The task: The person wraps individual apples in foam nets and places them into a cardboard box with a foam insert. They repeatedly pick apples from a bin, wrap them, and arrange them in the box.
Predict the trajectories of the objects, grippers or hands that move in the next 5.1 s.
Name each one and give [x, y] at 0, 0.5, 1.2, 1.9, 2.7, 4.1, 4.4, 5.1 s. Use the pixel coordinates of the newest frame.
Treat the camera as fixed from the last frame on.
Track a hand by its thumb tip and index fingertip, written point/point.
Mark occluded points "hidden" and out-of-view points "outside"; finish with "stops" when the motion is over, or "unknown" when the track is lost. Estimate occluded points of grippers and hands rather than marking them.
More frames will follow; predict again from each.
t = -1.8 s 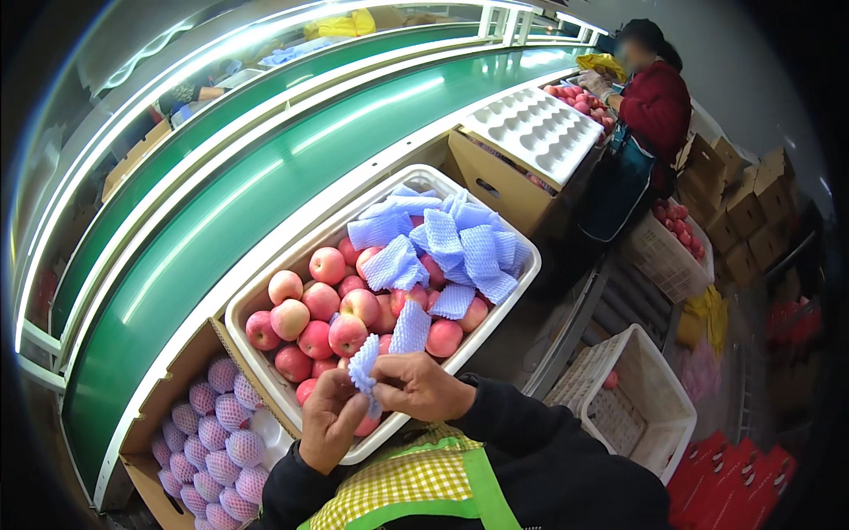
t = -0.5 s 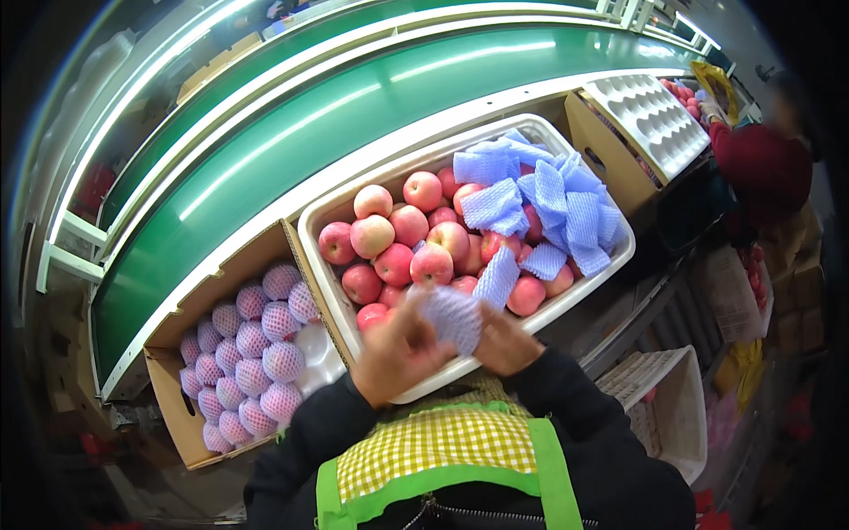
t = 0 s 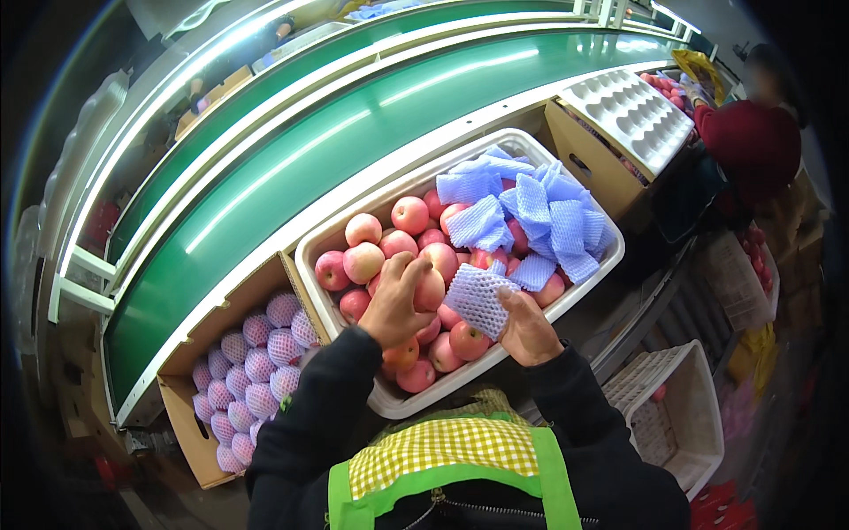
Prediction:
blue foam net: [480, 299] [405, 353] [408, 309] [368, 347] [320, 361] [322, 365] [329, 361] [312, 366]
red apple: [424, 288] [444, 375] [414, 313] [370, 346] [322, 361] [322, 364] [329, 361] [312, 366]
blue foam net: [486, 294] [486, 294] [486, 294] [486, 294] [486, 294] [486, 294] [486, 294] [468, 310]
left hand: [433, 314]/[431, 265] [406, 356]/[433, 333] [398, 363]/[391, 360] [383, 369]/[357, 316] [313, 354]/[323, 356] [329, 385]/[311, 344] [330, 387]/[310, 347] [433, 343]/[423, 308]
right hand: [499, 289]/[469, 280] [485, 389]/[417, 344] [405, 346]/[420, 281] [392, 373]/[377, 310] [395, 377]/[378, 341] [411, 387]/[397, 359] [415, 387]/[400, 362] [483, 307]/[472, 294]

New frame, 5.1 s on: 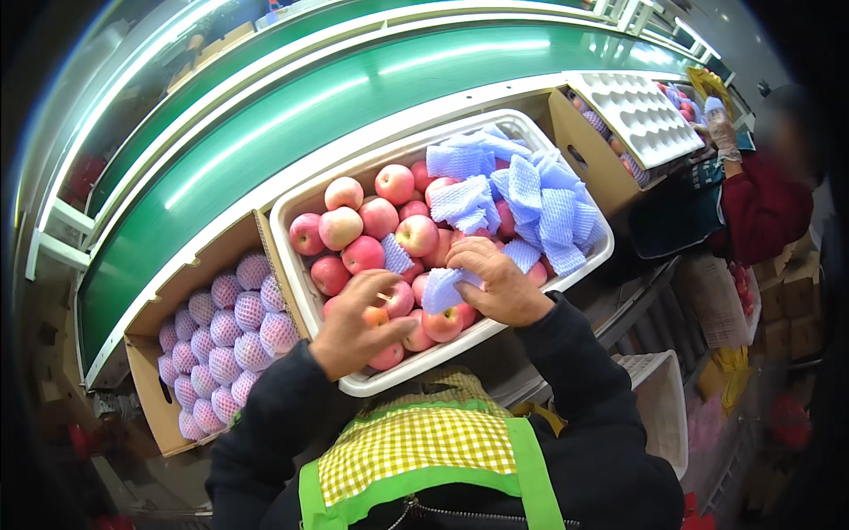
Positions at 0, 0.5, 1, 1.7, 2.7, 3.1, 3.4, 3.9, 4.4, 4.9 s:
blue foam net: [446, 289] [422, 309] [410, 326] [371, 270] [327, 350] [305, 346] [330, 311] [301, 332] [271, 366] [267, 370]
orange-red apple: [375, 319] hidden hidden hidden [367, 373] [356, 364] [345, 309] [313, 327] [282, 362] [274, 367]
left hand: [405, 320]/[399, 282] [412, 308]/[414, 305] [395, 313]/[393, 296] [398, 307]/[396, 273] [326, 339]/[352, 325] [295, 350]/[292, 336] [325, 366]/[315, 350] [307, 343]/[299, 299] [261, 358]/[277, 334] [210, 404]/[215, 390]
right hand: [462, 287]/[452, 273] [417, 310]/[414, 292] [421, 325]/[410, 305] [420, 235]/[384, 260] [394, 405]/[332, 336] [363, 390]/[328, 327] [331, 346]/[350, 270] [335, 360]/[329, 286] [280, 354]/[277, 330] [279, 369]/[272, 337]

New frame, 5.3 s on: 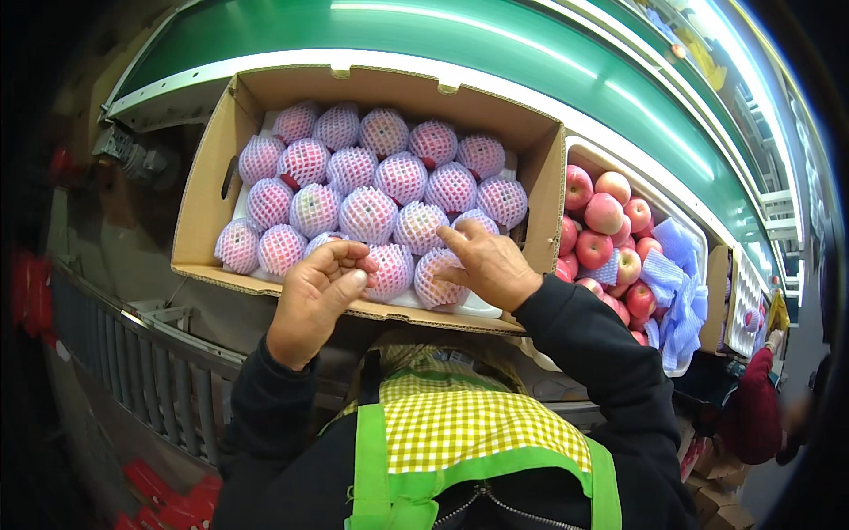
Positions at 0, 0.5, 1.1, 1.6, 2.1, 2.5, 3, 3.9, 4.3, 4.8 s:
blue foam net: [662, 273] [662, 273] [662, 273] [645, 262] [628, 306] [612, 318] [593, 322] [633, 358] [659, 380] [666, 347]
red apple: [641, 299] [641, 299] [641, 299] [641, 299] [641, 299] [641, 299] [641, 299] [641, 299] [631, 290] [650, 333]
left hand: [365, 279]/[372, 251] [430, 300]/[460, 277] [495, 288]/[529, 255] [567, 347]/[592, 324] [618, 317]/[615, 296] [600, 324]/[592, 307] [584, 320]/[586, 305] [621, 368]/[630, 363] [620, 288]/[637, 291] [625, 348]/[653, 305]
right hand: [443, 273]/[445, 233] [609, 280]/[610, 260] [625, 312]/[633, 302] [643, 273]/[652, 262] [605, 339]/[625, 320] [616, 342]/[592, 327] [595, 332]/[592, 319] [647, 364]/[624, 344] [673, 394]/[659, 364] [658, 355]/[655, 327]

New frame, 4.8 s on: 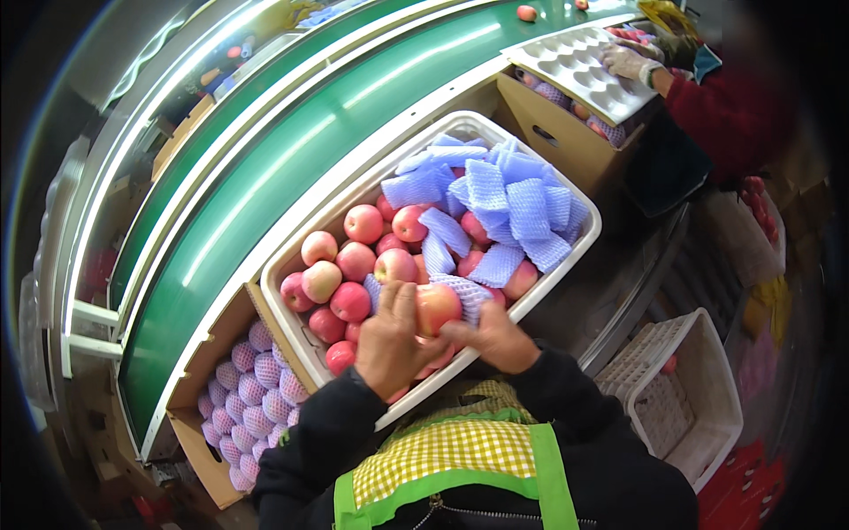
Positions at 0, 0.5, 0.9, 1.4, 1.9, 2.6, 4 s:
blue foam net: [464, 297] [353, 393] [316, 390] [340, 352] [316, 373] [289, 408] [352, 400]
red apple: [435, 309] [394, 414] [371, 397] [351, 349] [324, 369] [295, 404] [354, 398]
left hand: [444, 339]/[412, 284] [347, 387]/[398, 351] [322, 387]/[322, 371] [336, 393]/[333, 360] [315, 373]/[317, 343] [261, 439]/[264, 425] [273, 461]/[269, 443]
right hand: [449, 326]/[440, 293] [427, 433]/[366, 376] [390, 414]/[351, 358] [357, 379]/[355, 314] [343, 392]/[341, 336] [307, 417]/[289, 387] [349, 397]/[349, 392]

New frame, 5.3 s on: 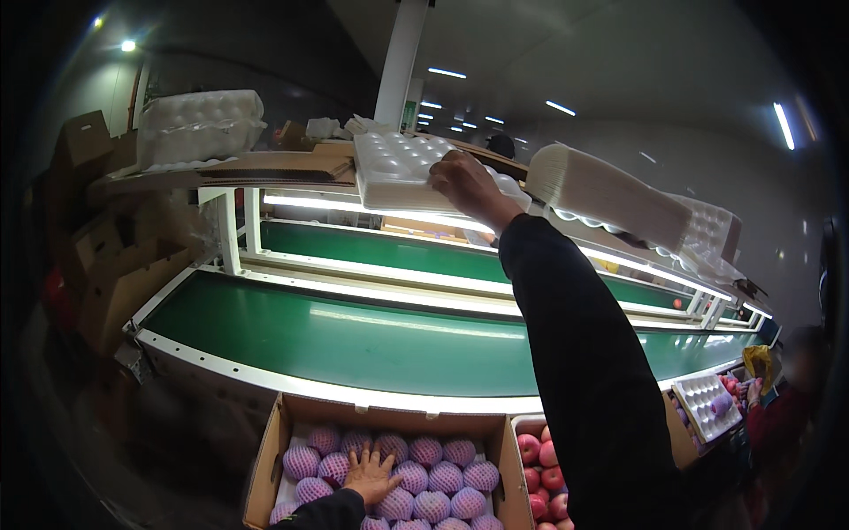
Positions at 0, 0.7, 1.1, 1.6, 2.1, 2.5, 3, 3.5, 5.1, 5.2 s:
white foam tray insert: [418, 162] [400, 157] [400, 154] [423, 110] [568, 131] [450, 393] [431, 487] [399, 488] [447, 483] [447, 483]
left hand: [402, 475]/[392, 452] [404, 476]/[395, 452] [403, 476]/[394, 451] [404, 475]/[396, 449] [402, 473]/[393, 448] [376, 438]/[375, 427] [283, 495]/[275, 478] [266, 487]/[262, 468] [429, 528]/[435, 499] outside/[440, 504]
right hand: [436, 186]/[433, 173] [428, 185]/[417, 166] [435, 176]/[425, 165] [459, 128]/[462, 124] [675, 170]/[676, 182] [636, 360]/[632, 359] [519, 421]/[519, 421] [490, 446]/[491, 444] [605, 434]/[608, 426] [605, 434]/[607, 425]

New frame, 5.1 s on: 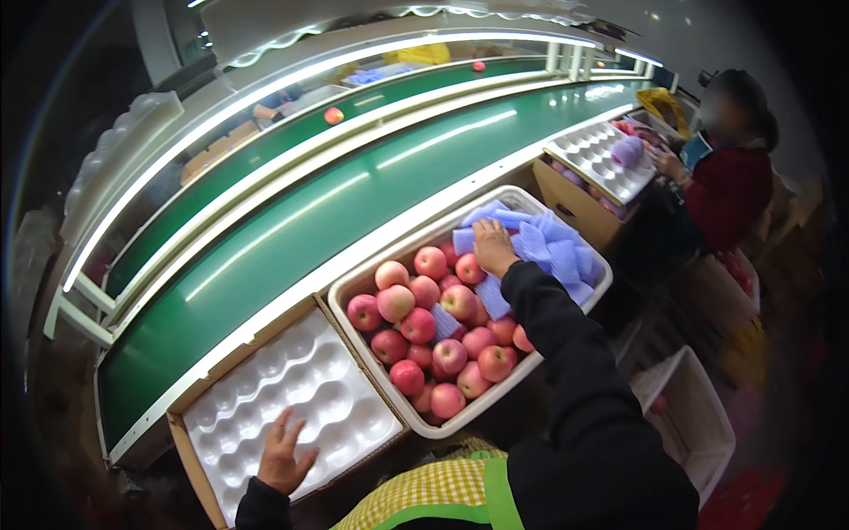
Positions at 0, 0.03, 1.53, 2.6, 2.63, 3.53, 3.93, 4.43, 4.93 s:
blue foam net: [468, 240] [470, 240] [430, 347] [458, 329] [454, 334] [413, 354] [397, 380] [395, 403] [336, 357]
pink apple: [450, 355] [450, 355] [450, 355] [445, 352] [445, 356] [416, 355] [402, 380] [403, 403] [339, 357]
left hand: [318, 455]/[305, 424] [324, 456]/[311, 427] [431, 357]/[423, 344] [435, 372]/[439, 325] [442, 382]/[446, 334] [419, 395]/[408, 390] [397, 383]/[393, 360] [402, 443]/[363, 383] [330, 346]/[326, 347]
right hand: [478, 242]/[477, 230] [479, 241]/[477, 230] [449, 382]/[445, 365] [449, 359]/[438, 341] [439, 369]/[430, 348] [406, 383]/[421, 323] [394, 401]/[407, 353] [396, 411]/[389, 377] [416, 390]/[406, 381]

